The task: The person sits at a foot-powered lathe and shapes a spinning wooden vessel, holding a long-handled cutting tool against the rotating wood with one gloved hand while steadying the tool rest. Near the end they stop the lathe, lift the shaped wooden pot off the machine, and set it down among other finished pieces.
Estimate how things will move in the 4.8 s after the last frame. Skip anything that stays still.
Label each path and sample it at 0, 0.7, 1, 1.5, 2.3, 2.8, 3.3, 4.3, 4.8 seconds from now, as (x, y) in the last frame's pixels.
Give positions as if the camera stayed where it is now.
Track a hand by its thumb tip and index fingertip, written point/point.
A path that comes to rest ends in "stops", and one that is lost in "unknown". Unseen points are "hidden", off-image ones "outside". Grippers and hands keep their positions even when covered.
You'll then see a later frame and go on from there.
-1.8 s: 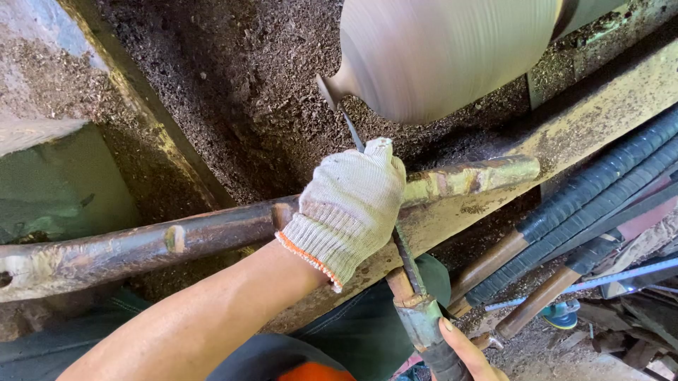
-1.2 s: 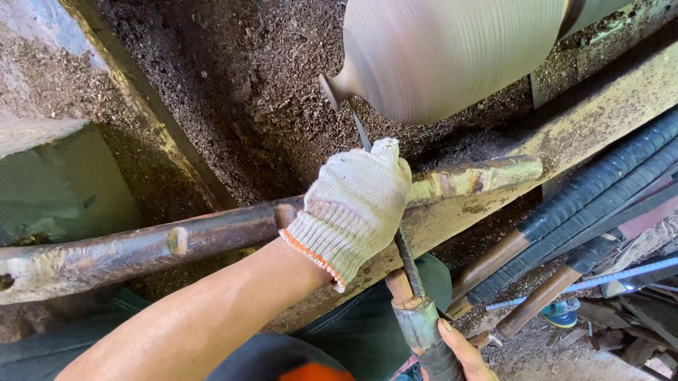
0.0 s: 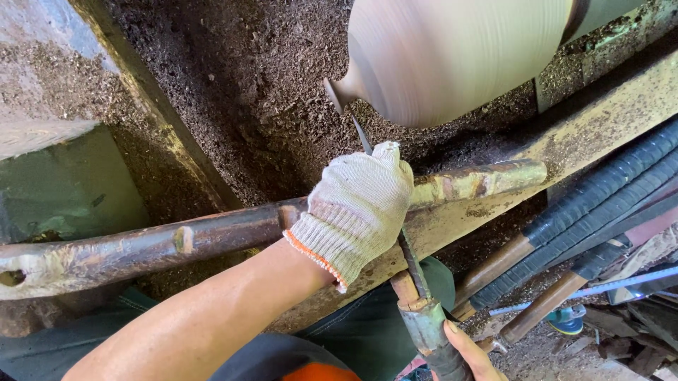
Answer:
long-handled cutting tool: (415, 272) (410, 273) (402, 281) (382, 274) (385, 271) (384, 271) (383, 273) (388, 269) (387, 264)
left hand: (403, 171)/(387, 168) (402, 174)/(388, 169) (401, 179)/(386, 182) (367, 224)/(375, 187) (369, 220)/(373, 185) (364, 221)/(371, 196) (364, 233)/(367, 194) (368, 228)/(372, 195) (368, 226)/(372, 198)
right hand: (447, 360)/(452, 326) (444, 324)/(423, 335) (437, 362)/(431, 334) (413, 325)/(395, 327) (408, 317)/(383, 335) (410, 322)/(383, 328) (410, 323)/(376, 337) (412, 315)/(383, 327) unknown

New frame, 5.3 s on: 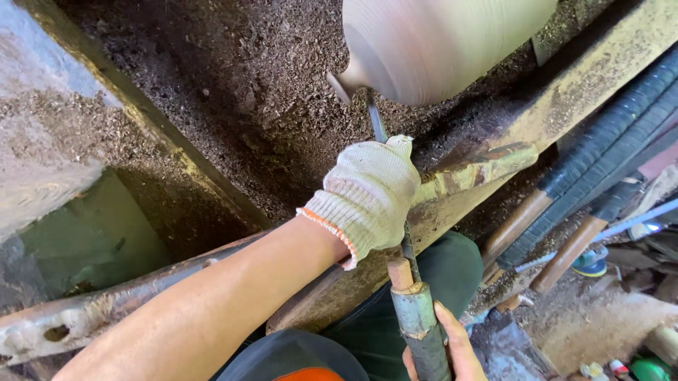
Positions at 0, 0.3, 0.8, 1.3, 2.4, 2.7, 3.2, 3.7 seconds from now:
left hand: (387, 222)/(388, 191) (388, 227)/(389, 176) (395, 215)/(400, 187) (381, 222)/(380, 198) (376, 221)/(381, 197) (376, 223)/(382, 203) (378, 227)/(385, 195) (379, 219)/(384, 195)
right hand: (438, 345)/(436, 307) outside/(440, 312) outside/(445, 320) outside/(431, 316) outside/(428, 310) outside/(432, 313) outside/(423, 323) outside/(424, 315)

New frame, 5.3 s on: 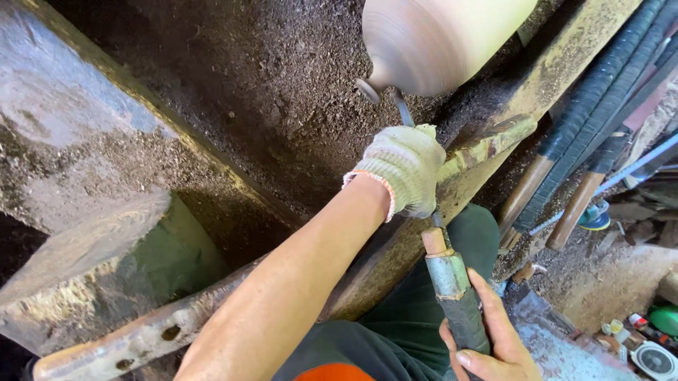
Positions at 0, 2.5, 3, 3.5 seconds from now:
long-handled cutting tool: (443, 233) (385, 241) (392, 244) (400, 248)
left hand: (414, 200)/(412, 177) (360, 184)/(324, 135) (369, 142)/(347, 117) (375, 219)/(410, 152)
right hand: (465, 359)/(466, 276) (430, 295)/(417, 289) unknown

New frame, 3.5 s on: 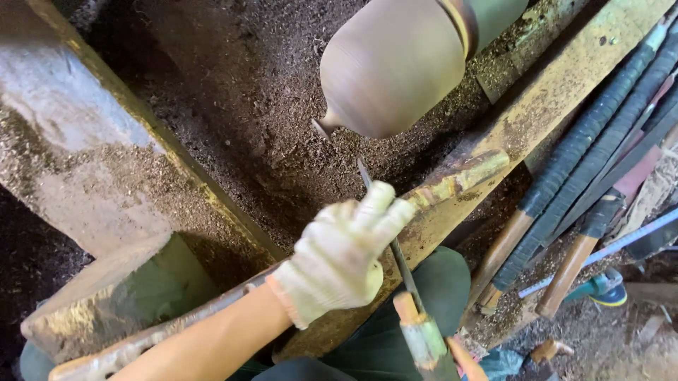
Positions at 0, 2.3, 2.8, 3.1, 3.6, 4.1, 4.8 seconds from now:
long-handled cutting tool: (411, 288) (418, 259) (417, 263) (415, 265) (414, 270) (423, 275) (429, 267)
wooden tool rest bar with holes: (302, 259) (327, 259) (327, 259) (327, 259) (327, 259) (323, 263) (312, 272)
left hand: (358, 247)/(395, 186) (399, 239)/(396, 213) (400, 243)/(395, 211) (398, 247)/(394, 210) (396, 250)/(395, 213) (409, 222)/(418, 195) (416, 254)/(402, 222)

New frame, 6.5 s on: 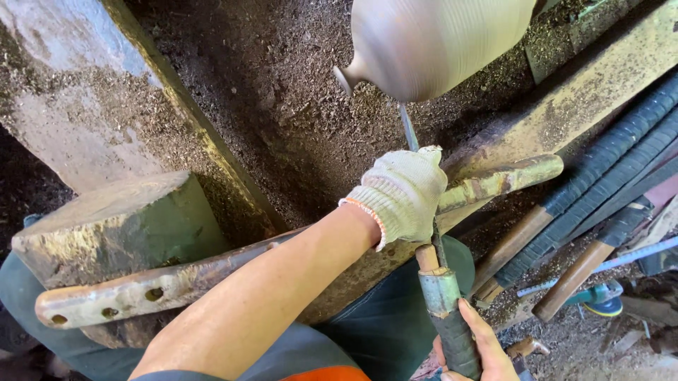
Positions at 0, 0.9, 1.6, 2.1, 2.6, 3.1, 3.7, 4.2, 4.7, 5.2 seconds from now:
long-handled cutting tool: (438, 250) (440, 246) (444, 236) (437, 241) (437, 241) (449, 234) (449, 235) (450, 243) (447, 240) (445, 234)
left hand: (424, 231)/(418, 200) (424, 228)/(420, 196) (431, 227)/(415, 185) (419, 226)/(414, 193) (423, 226)/(418, 197) (432, 225)/(421, 190) (434, 228)/(422, 185) (430, 236)/(424, 199) (429, 231)/(419, 194) (423, 231)/(417, 193)
right hand: (442, 372)/(461, 306) (448, 368)/(466, 300) (473, 354)/(476, 283) (453, 370)/(462, 298) (442, 373)/(456, 303) (468, 354)/(476, 290) (469, 349)/(476, 286) (482, 305)/(458, 309) (462, 364)/(475, 292) (474, 348)/(473, 280)

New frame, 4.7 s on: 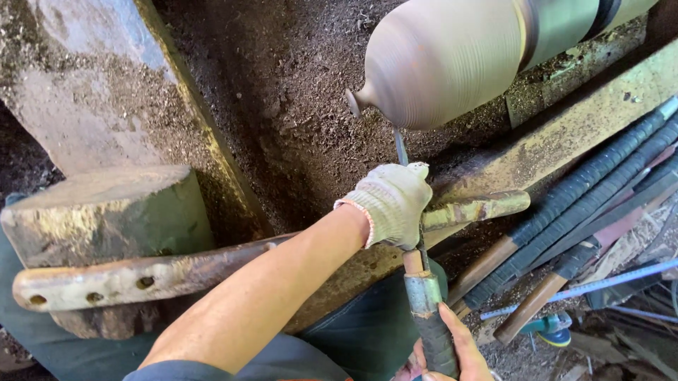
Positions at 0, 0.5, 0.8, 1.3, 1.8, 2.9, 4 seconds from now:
long-handled cutting tool: (423, 256) (420, 251) (419, 248) (421, 252) (417, 256) (427, 282) (419, 264)
wooden tool rest bar with holes: (281, 251) (281, 251) (281, 251) (281, 251) (281, 251) (299, 240) (298, 232)
left hand: (408, 246)/(401, 210) (402, 245)/(400, 208) (402, 246)/(402, 206) (397, 249)/(400, 206) (394, 252)/(401, 209) (411, 228)/(428, 203) (410, 240)/(412, 211)
right hand: (424, 378)/(442, 309) (436, 363)/(441, 298) (437, 356)/(439, 293) (436, 366)/(439, 298) (422, 375)/(431, 310) outside/(436, 334) outside/(418, 322)

